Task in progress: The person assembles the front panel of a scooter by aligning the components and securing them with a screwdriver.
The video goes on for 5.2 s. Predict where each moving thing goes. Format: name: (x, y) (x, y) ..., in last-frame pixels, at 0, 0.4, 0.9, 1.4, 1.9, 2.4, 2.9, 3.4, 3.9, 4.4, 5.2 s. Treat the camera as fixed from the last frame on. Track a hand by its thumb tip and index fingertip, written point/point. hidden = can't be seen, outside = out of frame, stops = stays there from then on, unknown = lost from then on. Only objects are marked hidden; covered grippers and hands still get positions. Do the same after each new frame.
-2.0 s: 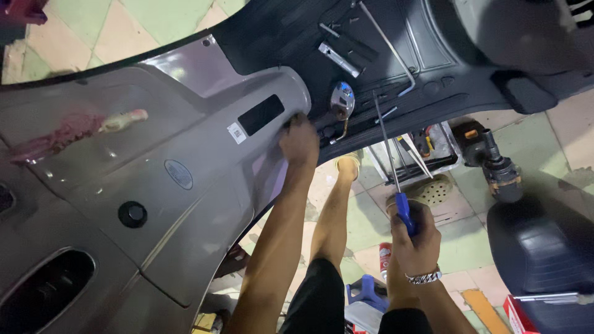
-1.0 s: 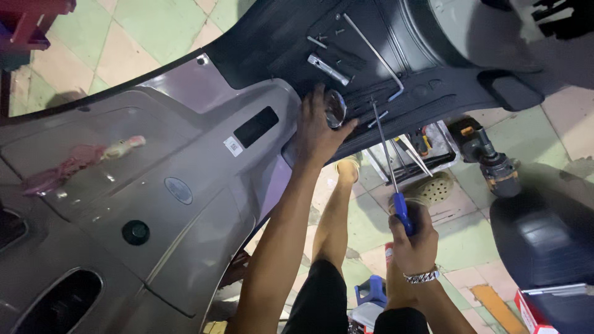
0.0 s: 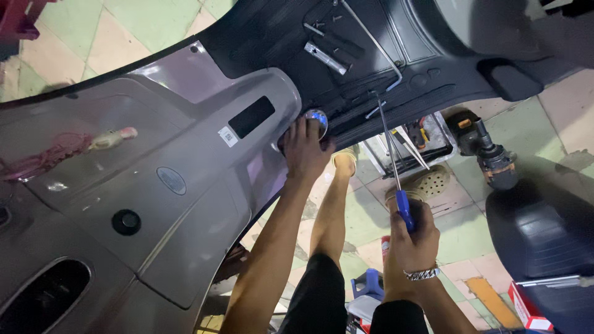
blue-handled screwdriver: (394, 171) (394, 173) (396, 172) (397, 173) (398, 174) (404, 175) (373, 293) outside outside outside outside
round chrome mirror: (316, 122) (292, 132) stops
small screw: hidden hidden hidden hidden (309, 42) (315, 52) (318, 197) outside outside outside outside
left hand: (325, 139)/(313, 119) (354, 106)/(350, 101) (316, 59)/(313, 47) (303, 38)/(302, 30) (310, 38)/(306, 36) (312, 47)/(314, 37) (309, 194)/(311, 178) outside outside outside outside/(239, 325)
right hand: (396, 213)/(400, 205) (396, 215)/(401, 203) (397, 216)/(406, 204) (399, 218)/(407, 205) (402, 221)/(410, 207) (404, 224)/(409, 214) outside/(399, 321) outside outside outside outside

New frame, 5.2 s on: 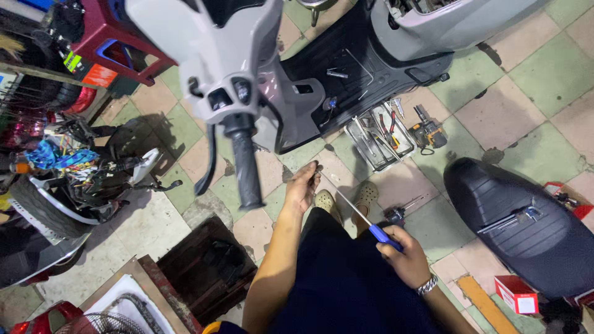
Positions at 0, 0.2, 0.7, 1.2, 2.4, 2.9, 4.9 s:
blue-handled screwdriver: (363, 217) (379, 196) (378, 169) (369, 163) (368, 171) (360, 178) hidden
scooter handlebar with gray headlight cover: (218, 37) (218, 37) hidden hidden hidden hidden (295, 43)
small screw: (318, 171) (333, 142) hidden hidden hidden hidden hidden
small screw: hidden hidden hidden hidden (331, 123) (324, 134) hidden
left hand: (312, 165)/(316, 162) (326, 144)/(328, 141) (343, 101)/(340, 101) (352, 93)/(347, 84) (327, 123)/(328, 118) (321, 134)/(327, 134) (387, 93)/(372, 83)
right hand: (378, 246)/(379, 238) (393, 223)/(392, 215) (382, 188)/(384, 185) (372, 180)/(374, 177) (374, 190)/(372, 184) (375, 202)/(373, 194) unknown

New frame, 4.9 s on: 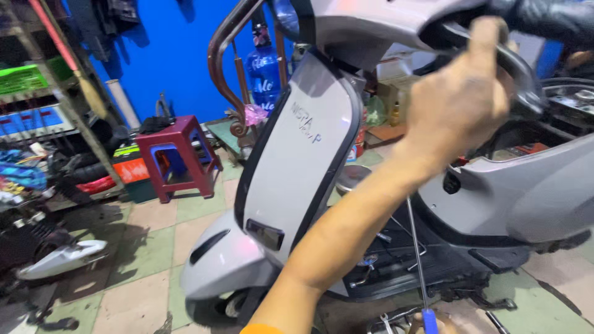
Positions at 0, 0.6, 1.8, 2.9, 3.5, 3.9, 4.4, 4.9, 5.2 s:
blue-handled screwdriver: hidden (399, 183) (331, 137) (334, 135) (333, 139) stops
scooter handlebar with gray headlight cover: (381, 23) (388, 41) (373, 31) stops
small screw: hidden (397, 138) (300, 67) hidden hidden hidden hidden hidden hidden
left hand: (494, 70)/(484, 17) (509, 129)/(511, 66) (348, 147)/(341, 144) (350, 147)/(345, 149) (349, 144)/(345, 147) (350, 144)/(347, 146) (349, 142)/(348, 142) (348, 147)/(349, 147) (347, 147)/(348, 151)

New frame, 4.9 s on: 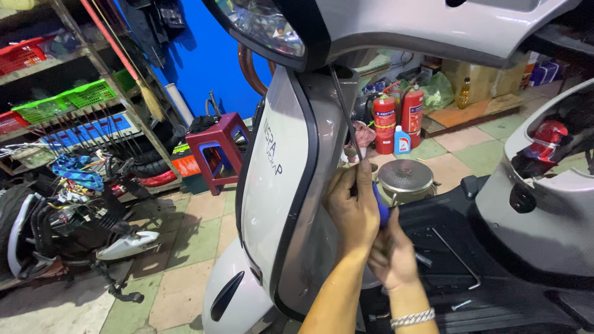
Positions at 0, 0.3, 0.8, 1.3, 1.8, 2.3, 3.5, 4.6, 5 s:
blue-handled screwdriver: (358, 153) (360, 150) (372, 247) outside (229, 238) (188, 17) (333, 107) (340, 109) (296, 143)
small screw: hidden hidden hidden hidden hidden hidden (337, 111) (415, 106) (356, 168)
left hand: (365, 163)/(370, 161) (366, 162)/(370, 164) (394, 200)/(388, 206) (286, 259)/(300, 255) (191, 53)/(202, 91) outside/(239, 7) (335, 105)/(340, 110) (421, 97)/(420, 111) (364, 163)/(364, 173)
right hand: (400, 213)/(380, 222) (396, 206)/(371, 197) (378, 247)/(373, 234) outside (255, 151)/(253, 186) (249, 1)/(240, 34) (295, 97)/(284, 110) (317, 92)/(309, 106) (283, 119)/(275, 134)

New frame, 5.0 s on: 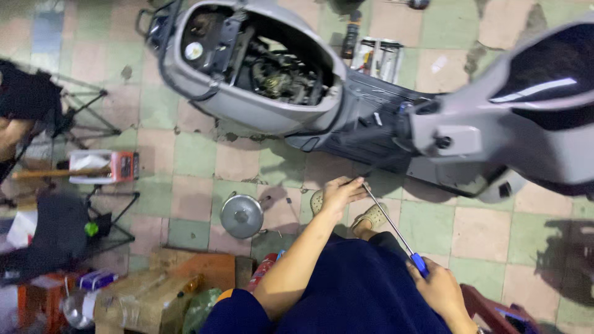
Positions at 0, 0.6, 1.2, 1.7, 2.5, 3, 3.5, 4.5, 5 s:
blue-handled screwdriver: (399, 236) (420, 220) (425, 86) (460, 18) outside outside outside outside outside
small screw: (364, 183) (406, 157) (496, 1) outside outside outside outside outside hidden
left hand: (359, 180)/(359, 180) (404, 149)/(406, 152) (487, 3)/(489, 1) outside (428, 21)/(431, 6) (427, 13)/outside (428, 10)/outside (431, 12)/outside (448, 21)/(440, 13)
right hand: (407, 265)/(416, 263) (420, 242)/(418, 258) (409, 107)/(405, 99) (427, 55)/(424, 49) (430, 34)/(430, 25) (432, 19)/(431, 10) (432, 13)/(432, 6) (431, 19)/(433, 11) (426, 49)/(431, 41)

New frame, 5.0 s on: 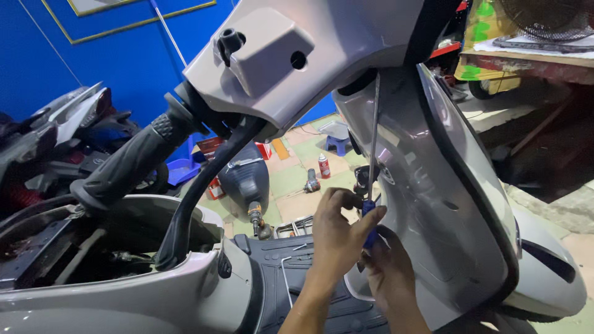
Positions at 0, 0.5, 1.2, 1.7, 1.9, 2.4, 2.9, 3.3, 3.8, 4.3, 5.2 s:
blue-handled screwdriver: (372, 167) (379, 172) (387, 168) (385, 161) (387, 161) (381, 156) (375, 150) (380, 147) (380, 142) (392, 154) (382, 299)
left hand: (378, 212)/(361, 205) (396, 226)/(370, 216) (396, 228)/(385, 217) (395, 224)/(375, 213) (390, 225)/(381, 213) (383, 223)/(367, 209) (376, 214)/(364, 203) (381, 212)/(374, 200) (382, 206)/(371, 196) (391, 213)/(377, 202) (301, 280)/(299, 275)
right hand: (376, 244)/(374, 230) (383, 253)/(373, 238) (395, 243)/(378, 239) (392, 239)/(376, 235) (384, 225)/(374, 242) (382, 216)/(370, 232) (372, 211)/(365, 224) (385, 215)/(367, 214) (386, 220)/(367, 211) (392, 207)/(377, 202) outside

